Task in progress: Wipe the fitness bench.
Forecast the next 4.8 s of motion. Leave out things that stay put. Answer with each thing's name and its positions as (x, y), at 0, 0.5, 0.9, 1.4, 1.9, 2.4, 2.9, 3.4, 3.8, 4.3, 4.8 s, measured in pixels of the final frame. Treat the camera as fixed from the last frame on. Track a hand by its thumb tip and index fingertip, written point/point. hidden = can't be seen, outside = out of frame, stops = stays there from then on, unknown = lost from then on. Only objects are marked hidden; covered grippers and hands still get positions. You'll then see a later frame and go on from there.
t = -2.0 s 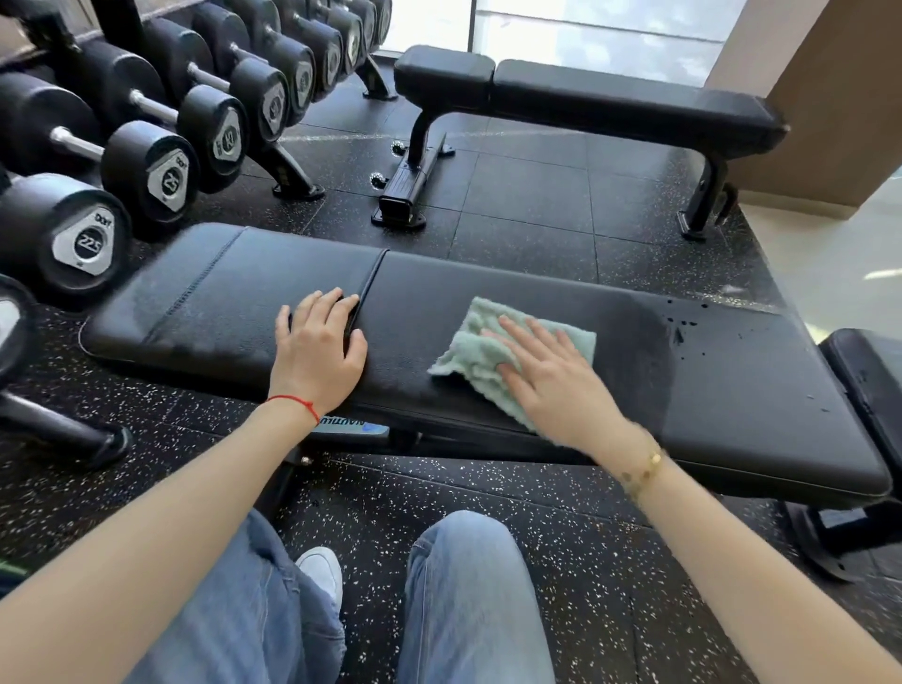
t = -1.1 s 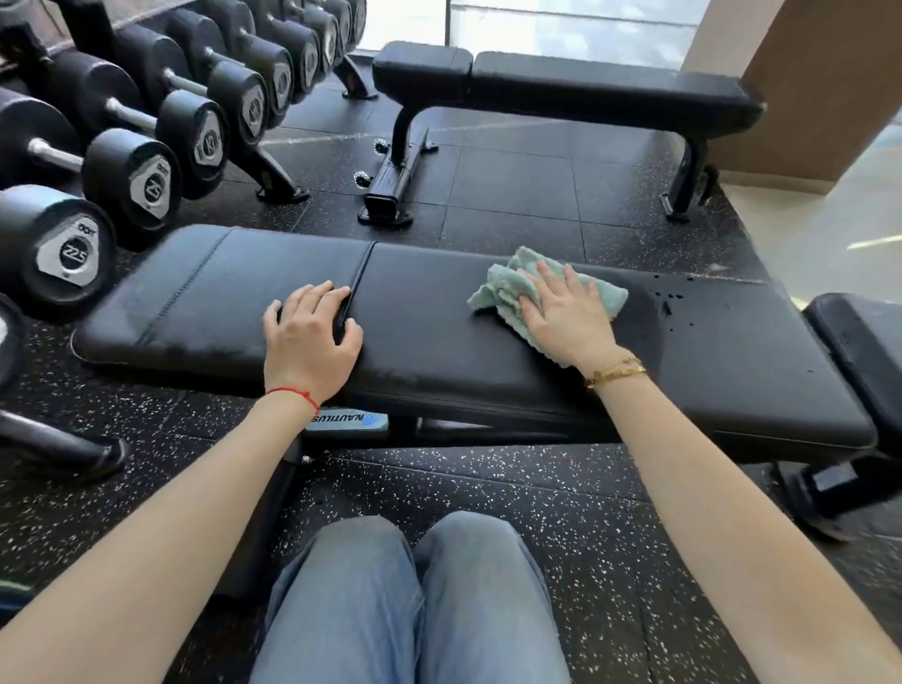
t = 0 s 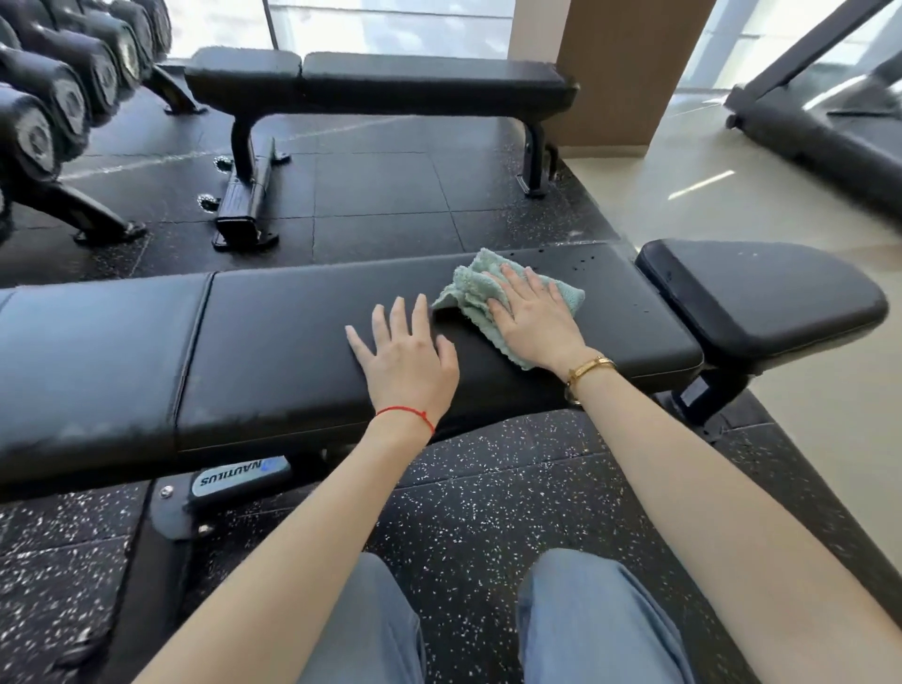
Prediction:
light green cleaning cloth: (507, 303) (538, 334) (544, 278) (593, 268) (620, 317) (647, 329) (573, 353) (557, 333) (548, 270) (608, 280) (629, 313)
right hand: (492, 300)/(496, 269) (527, 346)/(506, 308) (525, 285)/(513, 256) (580, 266)/(575, 241) (611, 317)/(595, 283) (636, 332)/(608, 300) (572, 377)/(538, 340) (551, 348)/(522, 314) (528, 272)/(519, 247) (601, 279)/(591, 252) (617, 313)/(597, 282)

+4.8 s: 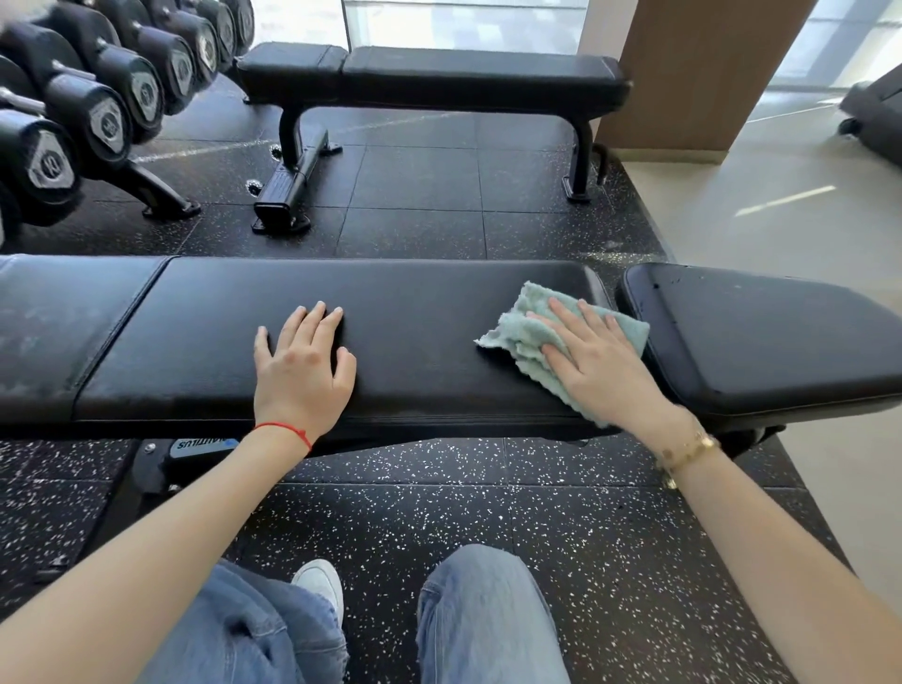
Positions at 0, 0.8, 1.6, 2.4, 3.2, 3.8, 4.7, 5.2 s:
light green cleaning cloth: (564, 344) (512, 285) (447, 318) (502, 360) (525, 305) (552, 323) (469, 308) (484, 292)
right hand: (546, 342)/(537, 305) (490, 284)/(493, 253) (427, 338)/(415, 301) (492, 369)/(476, 327) (503, 302)/(504, 271) (536, 317)/(533, 285) (449, 323)/(438, 287) (459, 295)/(455, 263)

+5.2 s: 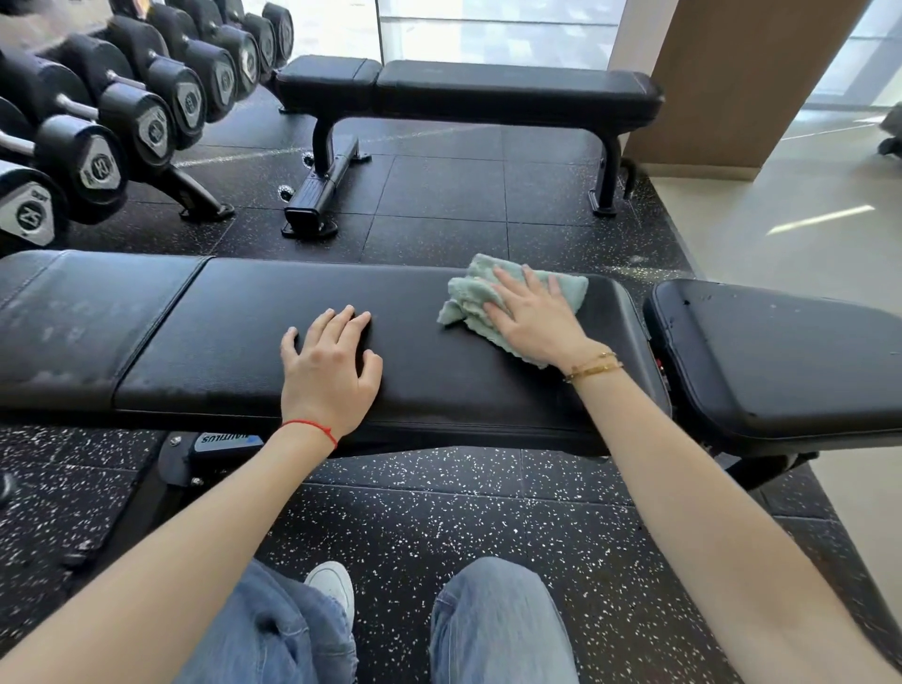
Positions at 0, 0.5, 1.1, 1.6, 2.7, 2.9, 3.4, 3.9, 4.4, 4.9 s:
light green cleaning cloth: (512, 303) (538, 337) (518, 356) (722, 377) (723, 313) (756, 374) (742, 330) (765, 326) (845, 339) outside
left hand: (367, 351)/(364, 316) (366, 353)/(363, 316) (366, 353)/(363, 318) (532, 366)/(532, 326) (614, 362)/(602, 326) stops
right hand: (487, 305)/(483, 273) (521, 340)/(513, 303) (506, 372)/(495, 335) (738, 405)/(694, 352) (704, 310)/(692, 280) (735, 387)/(700, 353) (717, 340)/(699, 305) (737, 336)/(722, 300) (830, 326)/(827, 298) outside/(901, 341)

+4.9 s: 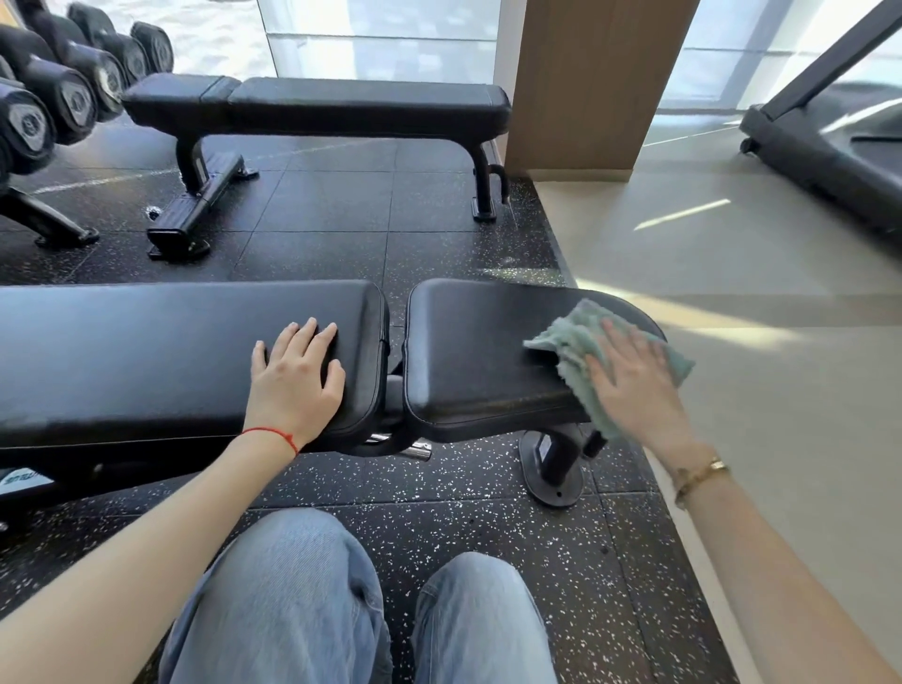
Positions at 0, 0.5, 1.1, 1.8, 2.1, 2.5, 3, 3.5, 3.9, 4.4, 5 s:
light green cleaning cloth: (607, 360) (529, 372) (481, 370) (551, 341) (462, 325) (561, 320) (587, 357) (578, 363) (443, 352) (460, 310) (460, 322)
right hand: (586, 356)/(590, 318) (511, 384)/(492, 344) (466, 380)/(451, 345) (533, 336)/(529, 304) (431, 340)/(431, 305) (542, 311)/(546, 283) (570, 354)/(569, 318) (555, 360)/(545, 324) (413, 372)/(403, 343) (435, 313)/(429, 286) (433, 329)/(429, 300)

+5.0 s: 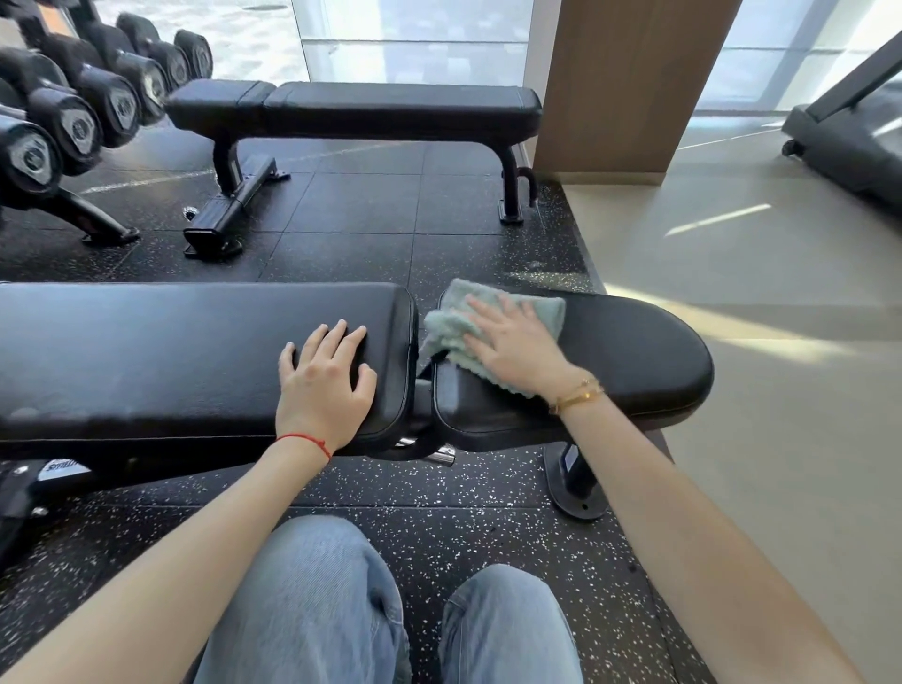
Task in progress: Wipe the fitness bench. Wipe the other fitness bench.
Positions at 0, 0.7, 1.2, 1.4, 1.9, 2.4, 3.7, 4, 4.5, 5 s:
light green cleaning cloth: (492, 329) (509, 332) (601, 340) (531, 322) (621, 207) outside outside outside outside outside
left hand: (361, 366)/(359, 331) (361, 366)/(359, 332) (364, 366)/(360, 331) (362, 368)/(358, 332) (352, 234)/(360, 232) outside outside outside outside outside
right hand: (465, 336)/(460, 305) (482, 338)/(476, 306) (576, 331)/(573, 302) (512, 324)/(501, 305) (598, 201)/(575, 190) outside outside outside outside outside

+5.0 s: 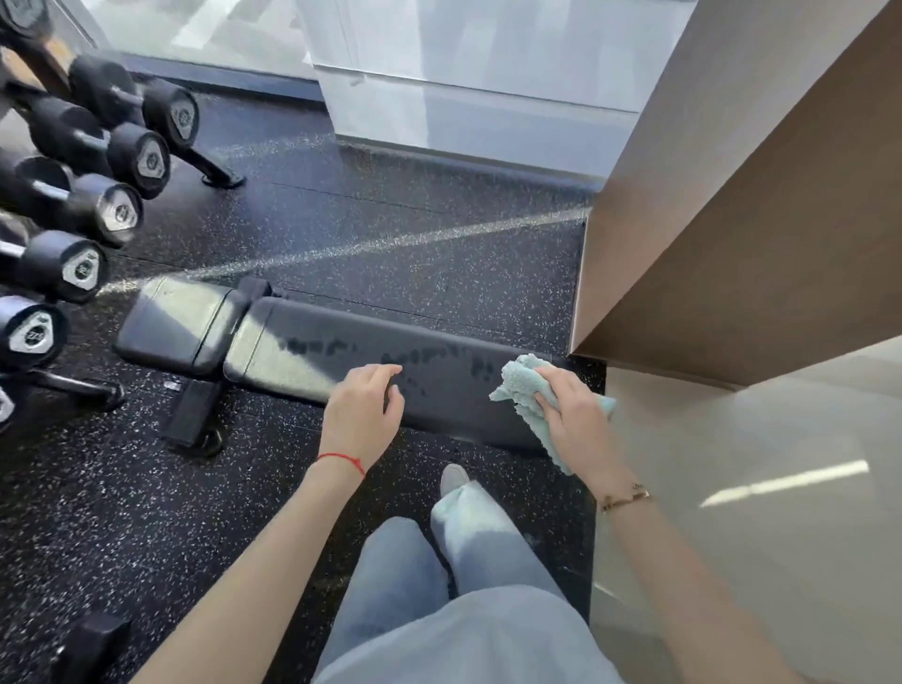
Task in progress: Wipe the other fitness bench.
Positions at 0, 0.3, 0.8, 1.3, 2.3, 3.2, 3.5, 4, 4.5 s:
light green cleaning cloth: (547, 403) (521, 369) (479, 369) (466, 370) (485, 367) (525, 425) (539, 379) (548, 384) (529, 406)
left hand: (390, 388)/(395, 371) (410, 375)/(415, 359) (412, 384)/(413, 365) (412, 386)/(411, 367) (412, 386)/(412, 367) (450, 396)/(449, 374) stops
right hand: (537, 394)/(531, 375) (514, 360)/(509, 348) (464, 379)/(463, 358) (450, 375)/(450, 354) (468, 366)/(471, 345) (512, 422)/(516, 401) (520, 377)/(528, 358) (532, 377)/(541, 359) (516, 402)/(517, 382)

